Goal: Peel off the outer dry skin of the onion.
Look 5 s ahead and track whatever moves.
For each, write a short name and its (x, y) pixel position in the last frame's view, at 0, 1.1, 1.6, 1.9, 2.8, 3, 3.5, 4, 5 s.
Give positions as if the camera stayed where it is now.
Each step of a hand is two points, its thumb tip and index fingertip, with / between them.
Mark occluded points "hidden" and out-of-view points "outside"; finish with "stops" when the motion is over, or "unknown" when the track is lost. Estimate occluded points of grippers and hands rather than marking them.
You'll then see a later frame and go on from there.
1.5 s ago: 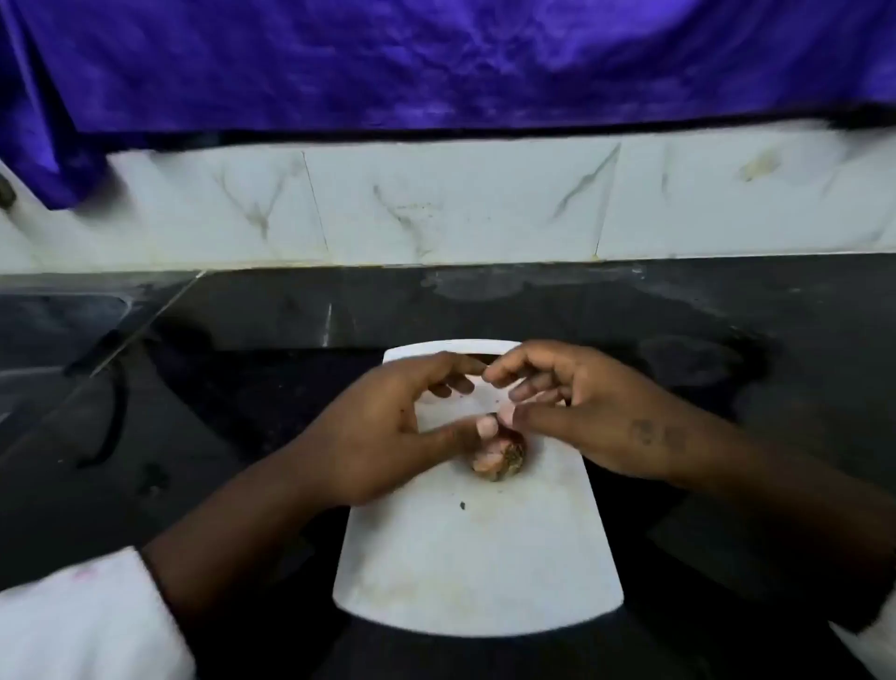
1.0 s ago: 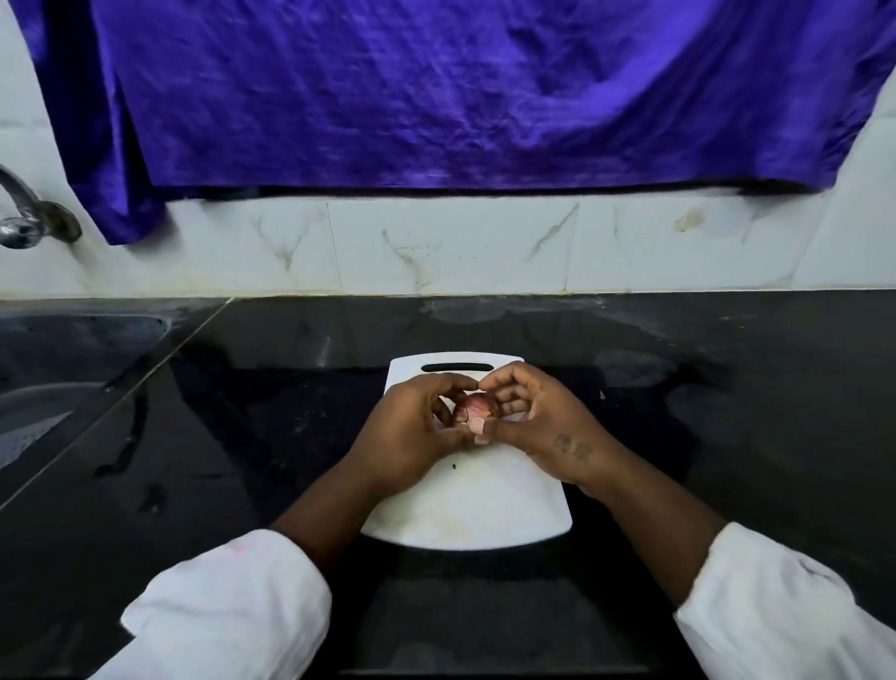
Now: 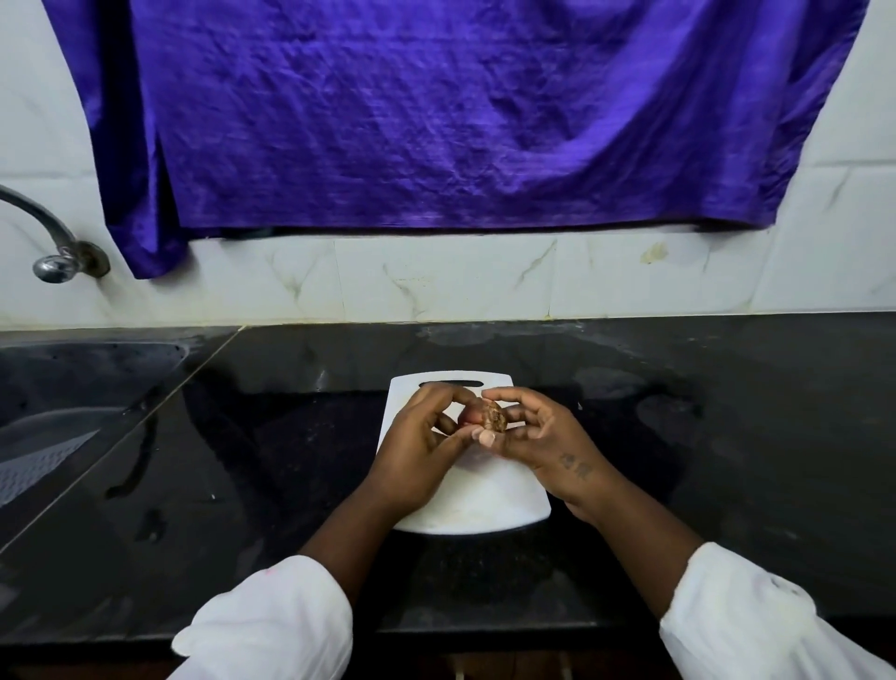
small red onion: (482, 419) (489, 414) (497, 421) (498, 436) (500, 430) (500, 430) (496, 428) (485, 442) (485, 447)
dry onion peels: hidden hidden hidden (461, 420) (454, 470) stops
left hand: (478, 428)/(480, 405) (480, 431)/(479, 372) (465, 414)/(475, 403) (443, 409)/(457, 407) (476, 427)/(478, 424) (472, 425)/(476, 424) (503, 433)/(481, 412) (481, 434)/(477, 430) (469, 421)/(468, 421)
right hand: (477, 439)/(482, 396) (491, 412)/(489, 401) (486, 434)/(487, 406) (491, 452)/(486, 416) (483, 456)/(493, 414) (487, 455)/(495, 412) (488, 452)/(481, 392) (489, 466)/(473, 391) (475, 460)/(466, 378)

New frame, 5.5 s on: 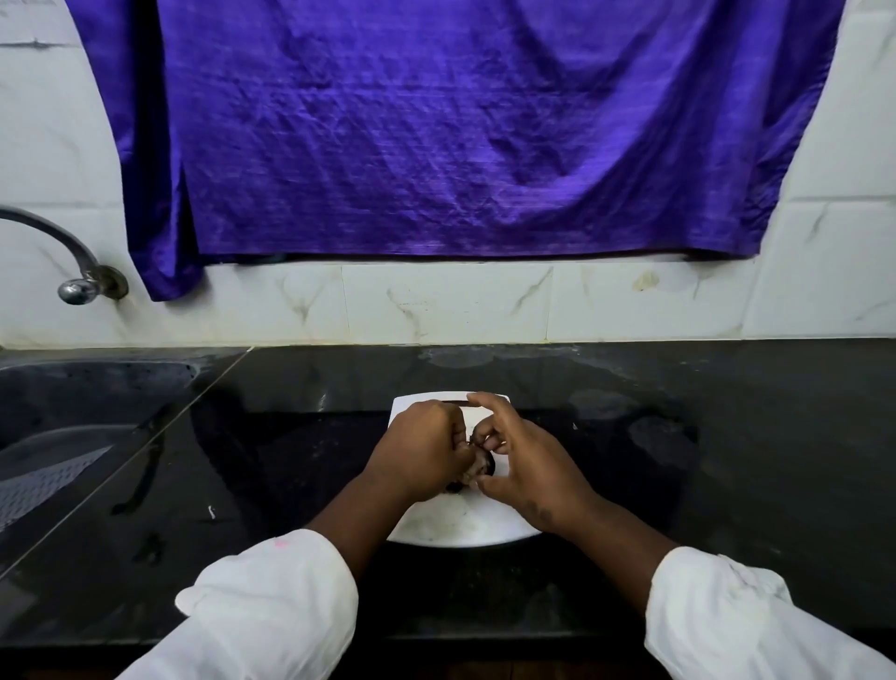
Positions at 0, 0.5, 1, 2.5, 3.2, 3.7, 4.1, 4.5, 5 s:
small red onion: (477, 463) (481, 459) (481, 461) (512, 390) (480, 435) (486, 432) (478, 438) stops
left hand: (461, 447)/(454, 451) (476, 442)/(478, 448) (465, 444)/(469, 452) (431, 464)/(444, 476) (462, 413)/(465, 416) (477, 421)/(470, 425) (466, 428)/(461, 428) (457, 430)/(461, 433) (455, 423)/(455, 429)
right hand: (473, 479)/(467, 395) (482, 480)/(481, 396) (468, 481)/(468, 416) (510, 400)/(513, 380) (482, 464)/(476, 416) (458, 456)/(475, 421) (467, 464)/(480, 430) (464, 462)/(483, 437) (456, 459)/(479, 429)

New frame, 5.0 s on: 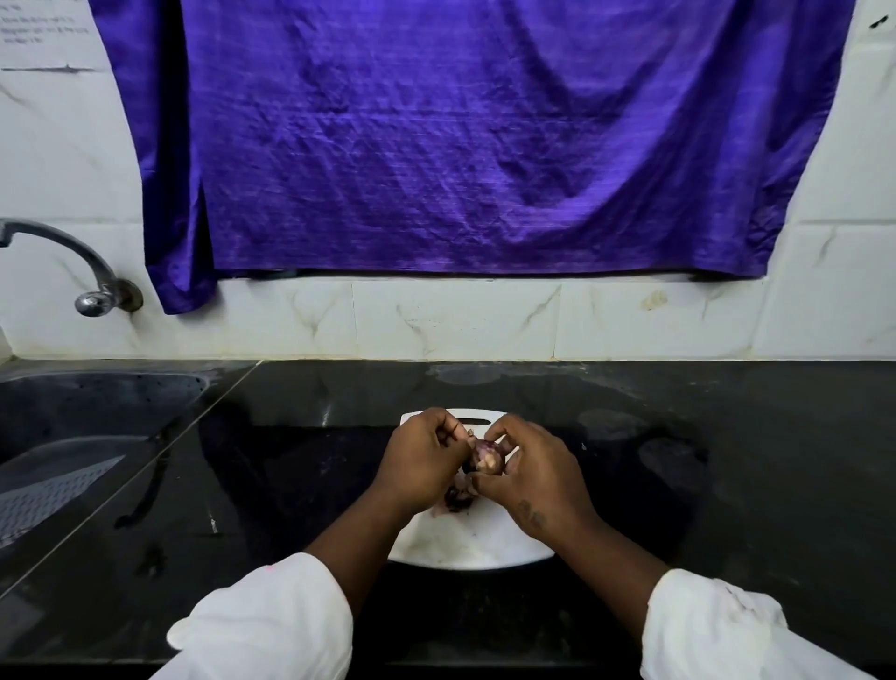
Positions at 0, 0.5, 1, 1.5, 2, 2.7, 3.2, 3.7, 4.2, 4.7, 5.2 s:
small red onion: (486, 458) (491, 453) (490, 443) (499, 425) (505, 433) (498, 432) (484, 441) (494, 440) (500, 420) (499, 435) (499, 435)
left hand: (465, 442)/(465, 448) (465, 444)/(470, 453) (464, 435)/(466, 440) (460, 412)/(461, 428) (485, 418)/(471, 431) (430, 468)/(457, 467) (471, 427)/(474, 430) (479, 424)/(474, 431) (430, 441)/(432, 446) (460, 431)/(473, 415) (479, 435)/(483, 424)
right hand: (466, 478)/(489, 448) (476, 474)/(493, 440) (473, 466)/(492, 434) (473, 446)/(501, 415) (481, 460)/(505, 424) (495, 462)/(508, 421) (481, 466)/(486, 424) (471, 464)/(483, 425) (492, 452)/(505, 408) (487, 445)/(506, 421) (486, 457)/(488, 415)

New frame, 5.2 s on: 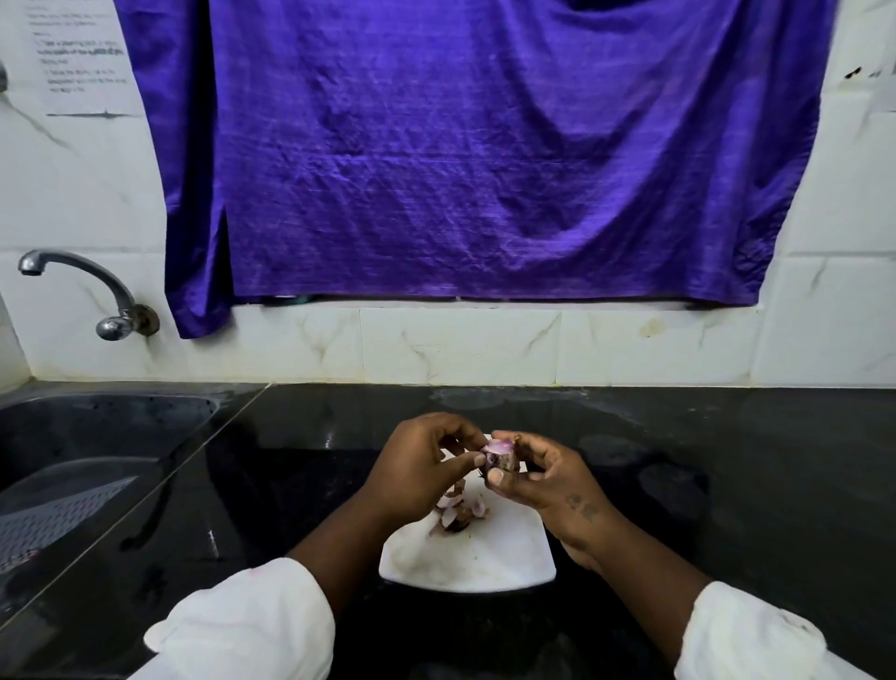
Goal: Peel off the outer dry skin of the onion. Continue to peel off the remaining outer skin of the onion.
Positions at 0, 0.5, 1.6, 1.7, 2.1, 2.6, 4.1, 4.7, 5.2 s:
small red onion: (500, 458) (495, 459) (531, 445) (532, 446) (503, 461) (495, 456) stops
left hand: (481, 458)/(485, 448) (469, 469)/(469, 465) (457, 484)/(452, 479) (448, 497)/(448, 492) (466, 460)/(468, 456) (480, 453)/(482, 446) (482, 466)/(496, 443) (477, 466)/(482, 448) (475, 455)/(477, 449)
right hand: (487, 480)/(489, 439) (483, 480)/(485, 450) (531, 436)/(523, 442) (535, 435)/(528, 442) (498, 475)/(495, 452) (479, 483)/(498, 449) (483, 481)/(490, 448) (480, 479)/(487, 442) (486, 472)/(486, 448)

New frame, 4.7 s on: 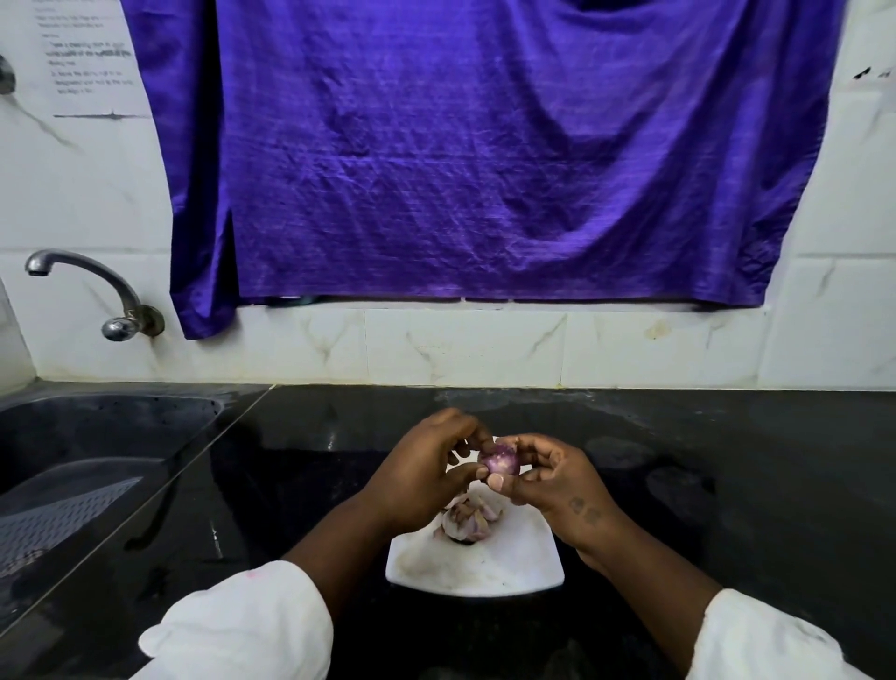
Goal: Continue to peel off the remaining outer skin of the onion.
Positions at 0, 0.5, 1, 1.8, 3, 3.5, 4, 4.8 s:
small red onion: (500, 460) (503, 460) (511, 451) (517, 450) (505, 457) stops
left hand: (485, 469)/(489, 451) (482, 458)/(484, 452) (483, 473)/(484, 459) (473, 481)/(477, 479) (501, 472)/(498, 442) (497, 473)/(491, 461) (497, 472)/(488, 463) (497, 473)/(491, 450)
right hand: (488, 482)/(495, 445) (494, 475)/(494, 451) (502, 466)/(507, 437) (515, 461)/(514, 445) (506, 453)/(496, 459) stops

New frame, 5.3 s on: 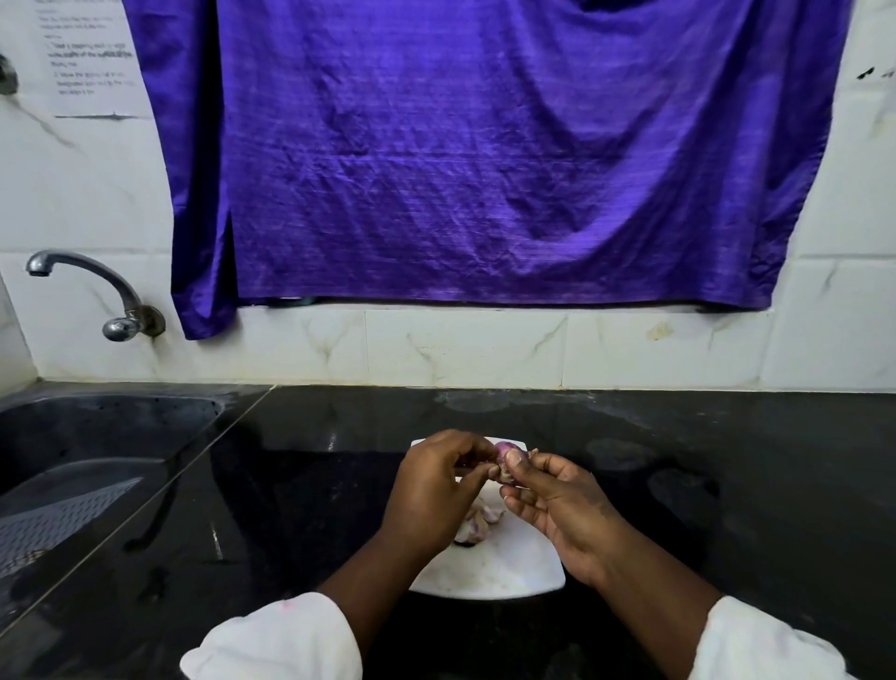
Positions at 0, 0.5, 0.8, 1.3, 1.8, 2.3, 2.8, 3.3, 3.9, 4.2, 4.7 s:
left hand: (491, 467)/(496, 451) (490, 465)/(495, 460) (476, 472)/(481, 465) (501, 474)/(494, 462) (485, 470)/(478, 465) (479, 471)/(484, 469) (458, 478)/(471, 479) (465, 484)/(474, 480) (501, 467)/(497, 443) (486, 455)/(492, 442) (484, 455)/(487, 450)
right hand: (507, 455)/(502, 456) (510, 450)/(500, 459) (519, 440)/(506, 450) (508, 452)/(503, 461) (500, 456)/(510, 451) (504, 459)/(503, 452) (511, 454)/(505, 458) (505, 461)/(506, 466) (517, 473)/(496, 456) (499, 478)/(497, 445) (493, 475)/(504, 445)

